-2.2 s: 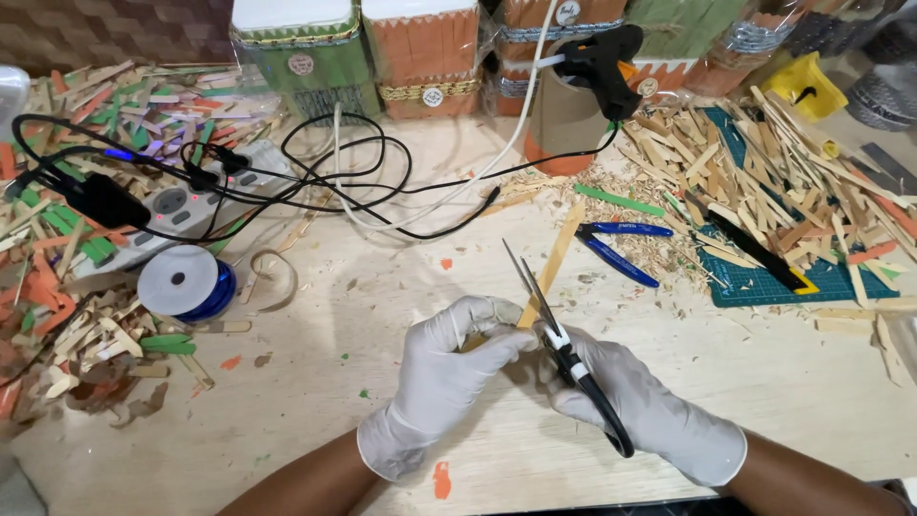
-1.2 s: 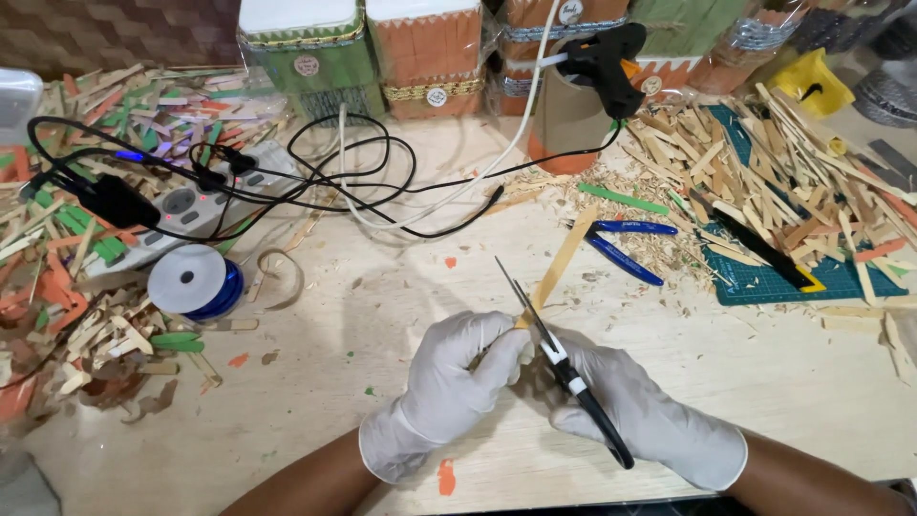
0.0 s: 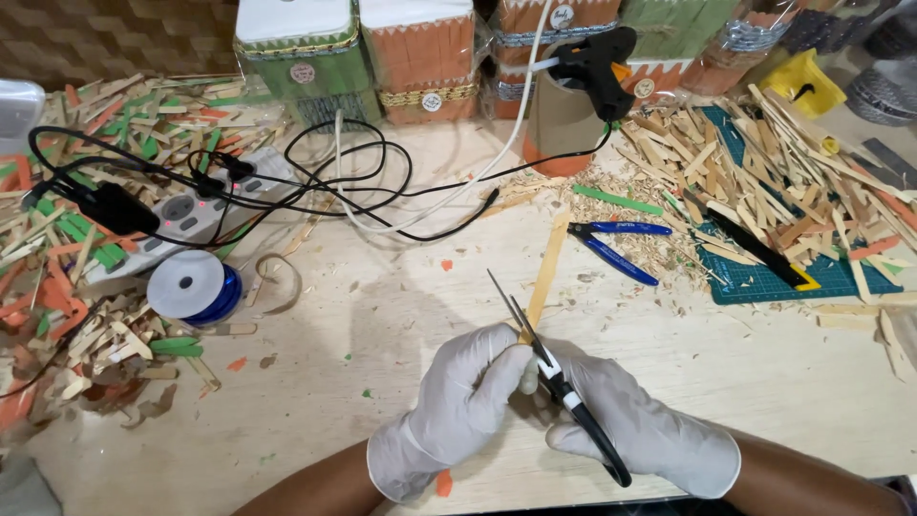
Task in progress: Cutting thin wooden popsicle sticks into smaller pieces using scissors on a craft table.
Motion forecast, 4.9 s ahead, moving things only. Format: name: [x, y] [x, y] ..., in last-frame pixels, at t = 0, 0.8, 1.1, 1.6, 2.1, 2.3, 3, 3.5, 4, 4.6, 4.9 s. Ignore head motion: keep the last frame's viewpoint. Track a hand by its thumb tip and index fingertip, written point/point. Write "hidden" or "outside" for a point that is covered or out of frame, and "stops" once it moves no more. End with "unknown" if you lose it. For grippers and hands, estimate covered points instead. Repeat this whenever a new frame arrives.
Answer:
black and white scissors: [549, 365] [550, 372] [551, 373] [549, 372] [541, 370] [544, 373] [550, 371] [546, 368] [542, 361] [557, 344] [561, 338]
plain wooden popsicle stick: [545, 280] [542, 287] [538, 287] [531, 285] [519, 276] [499, 264] [535, 291] [531, 291] [522, 283] [520, 284] [541, 292]
left hand: [524, 346]/[522, 385] [523, 354]/[515, 385] [527, 356]/[519, 388] [526, 357]/[519, 394] [507, 342]/[503, 381] [494, 337]/[494, 379] [523, 355]/[521, 399] [520, 351]/[513, 400] [514, 345]/[509, 390] [505, 340]/[494, 384] [521, 347]/[494, 375]
right hand: [551, 432]/[540, 402] [556, 441]/[557, 414] [550, 427]/[553, 403] [553, 435]/[550, 398] [547, 439]/[532, 390] [552, 445]/[546, 401] [564, 440]/[539, 409] [552, 425]/[526, 397] [551, 423]/[537, 396] [553, 407]/[548, 372] [557, 397]/[549, 365]

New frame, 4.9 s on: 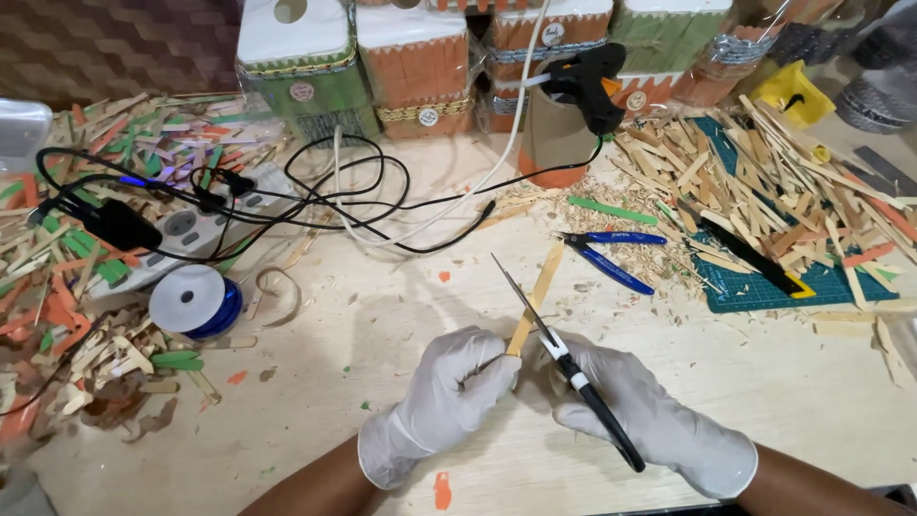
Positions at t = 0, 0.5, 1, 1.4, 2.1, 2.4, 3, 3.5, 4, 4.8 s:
black and white scissors: [556, 348] [544, 355] [546, 364] [545, 364] [547, 358] [547, 366] [547, 368] [545, 366] [537, 354] [559, 349]
plain wooden popsicle stick: [534, 302] [518, 319] [518, 323] [514, 326] [487, 312] [515, 328] [521, 335] [518, 335] [505, 326] [517, 340]
left hand: [516, 357]/[489, 386] [511, 342]/[511, 363] [512, 349]/[516, 373] [511, 352]/[504, 378] [489, 325]/[486, 362] [514, 346]/[511, 376] [514, 349]/[498, 384] [514, 348]/[516, 378] [502, 340]/[491, 375] [516, 353]/[507, 370]
right hand: [552, 407]/[545, 375] [544, 417]/[527, 378] [543, 415]/[533, 379] [544, 417]/[530, 379] [543, 425]/[534, 378] [546, 431]/[569, 407] [549, 435]/[566, 410] [539, 416]/[535, 392] [540, 412]/[527, 369] [556, 408]/[570, 398]

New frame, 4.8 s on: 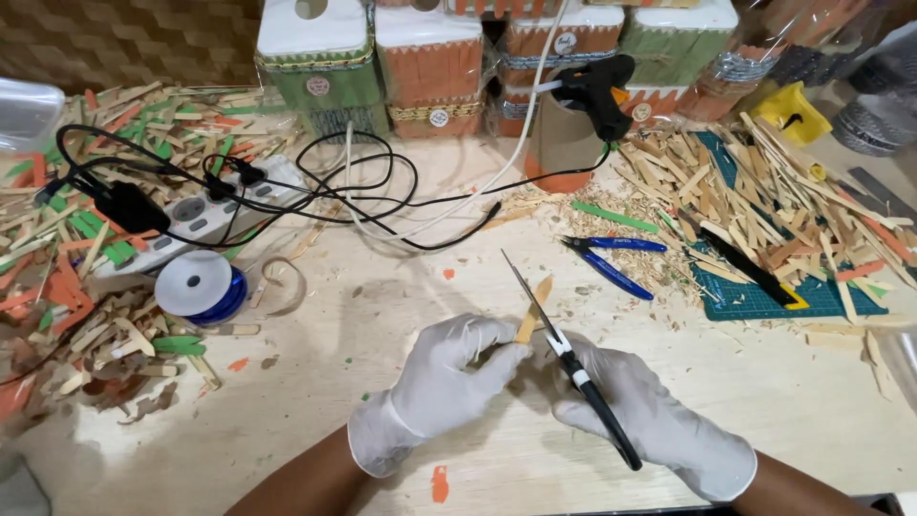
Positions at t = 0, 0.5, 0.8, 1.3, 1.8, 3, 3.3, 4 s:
plain wooden popsicle stick: [523, 335] [513, 341] [519, 350] [524, 358] [524, 360] [516, 341] [516, 352] [512, 355]
left hand: [522, 348]/[512, 365] [524, 335]/[524, 345] [531, 344]/[527, 363] [537, 349]/[525, 389] [536, 349]/[526, 390] [524, 332]/[501, 372] [524, 330]/[511, 382] [522, 342]/[524, 356]
right hand: [557, 406]/[571, 396] [545, 408]/[553, 385] [543, 418]/[539, 374] [546, 412]/[557, 401] [553, 419]/[543, 391] [547, 405]/[543, 373] [546, 396]/[537, 364] [536, 391]/[559, 394]

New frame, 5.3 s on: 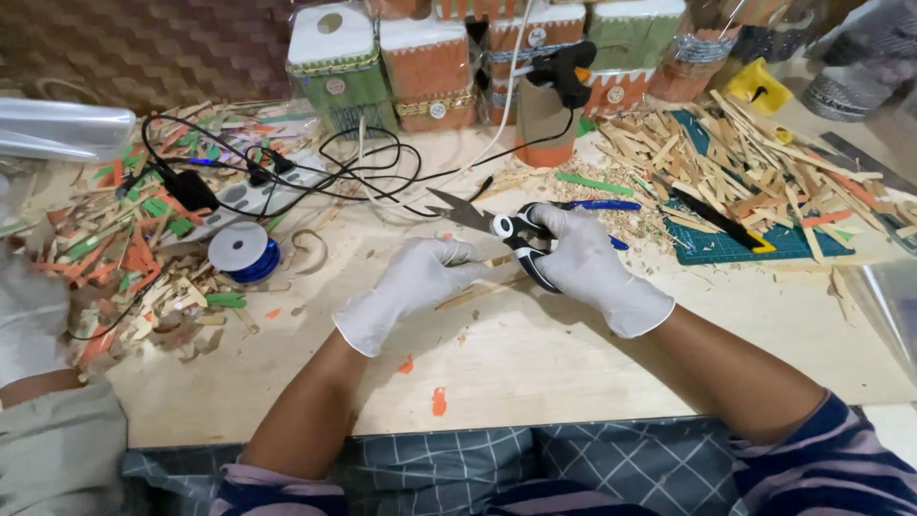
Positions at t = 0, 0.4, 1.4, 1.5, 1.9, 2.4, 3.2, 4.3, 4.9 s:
black and white scissors: [504, 228] [537, 202] [513, 210] [508, 217] [515, 236] [515, 247] [510, 245] [507, 251] [515, 254]
plain wooden popsicle stick: [490, 262] [480, 219] [472, 187] [458, 184] [481, 171] [499, 186] [495, 192] [489, 196] [469, 172]
left hand: [491, 278]/[490, 260] [415, 202]/[410, 193] [461, 217]/[462, 210] [458, 215]/[458, 208] [474, 215]/[472, 212] [491, 233]/[488, 230] [489, 240]/[490, 234] [489, 243]/[489, 246] [473, 213]/[475, 215]
right hand: [516, 257]/[519, 238] [519, 239]/[526, 222] [510, 237]/[503, 261] [509, 240]/[504, 267] [506, 276]/[521, 288] [504, 286]/[502, 269] [498, 283]/[499, 260] [494, 281]/[500, 269] [505, 301]/[519, 285]

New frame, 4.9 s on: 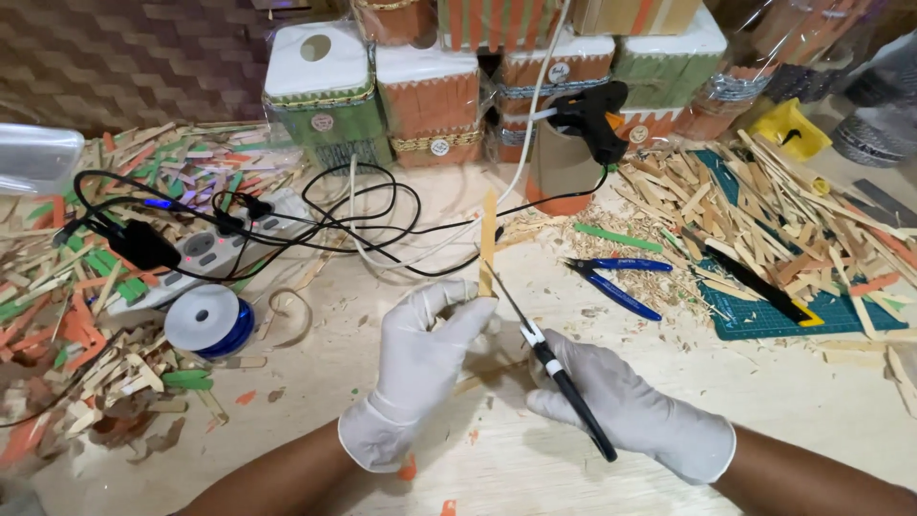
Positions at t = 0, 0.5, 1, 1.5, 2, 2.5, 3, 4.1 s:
plain wooden popsicle stick: [487, 251] [515, 270] [512, 272] [507, 270] [480, 274] [495, 303] [496, 303] [503, 316]
left hand: [492, 302]/[493, 303] [515, 323]/[514, 340] [513, 328]/[516, 337] [508, 322]/[510, 333] [473, 317]/[474, 324] [489, 338]/[492, 351] [491, 334]/[492, 344] [508, 321]/[504, 321]
right hand: [526, 400]/[540, 375] [529, 400]/[531, 366] [526, 388]/[514, 347] [530, 385]/[517, 351] [525, 398]/[526, 339] [527, 394]/[515, 346] [526, 384]/[540, 371] [529, 391]/[522, 365]

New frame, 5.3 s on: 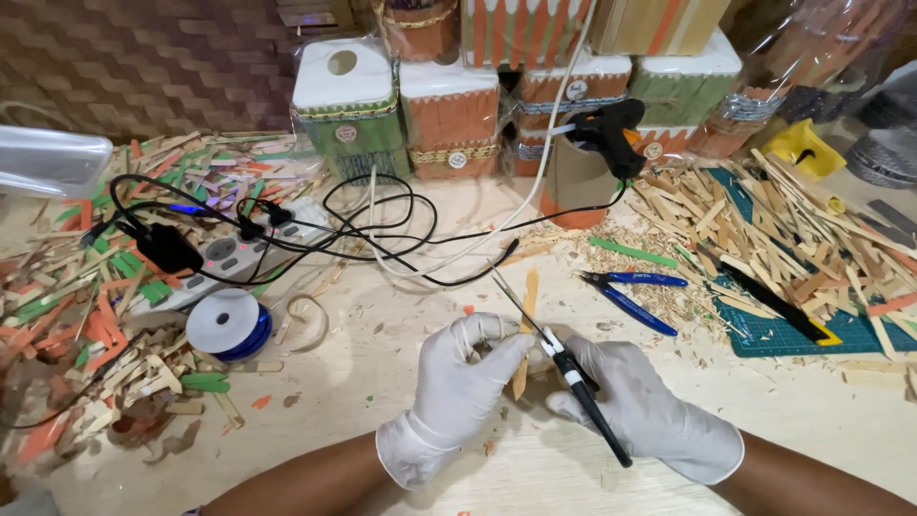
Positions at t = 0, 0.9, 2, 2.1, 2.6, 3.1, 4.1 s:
black and white scissors: [553, 345] [550, 339] [550, 343] [550, 343] [551, 342] [551, 343] [562, 305]
plain wooden popsicle stick: [526, 334] [512, 318] [521, 330] [521, 330] [523, 332] [522, 335] [453, 275]
left hand: [529, 335]/[525, 337] [514, 322]/[514, 318] [522, 334]/[524, 333] [522, 334]/[526, 333] [523, 336]/[528, 335] [526, 338]/[525, 334] [458, 286]/[460, 286]
right hand: [547, 400]/[535, 340] [549, 402]/[563, 381] [547, 402]/[563, 383] [548, 404]/[567, 387] [549, 404]/[557, 380] [550, 395]/[543, 377] [590, 336]/[601, 290]

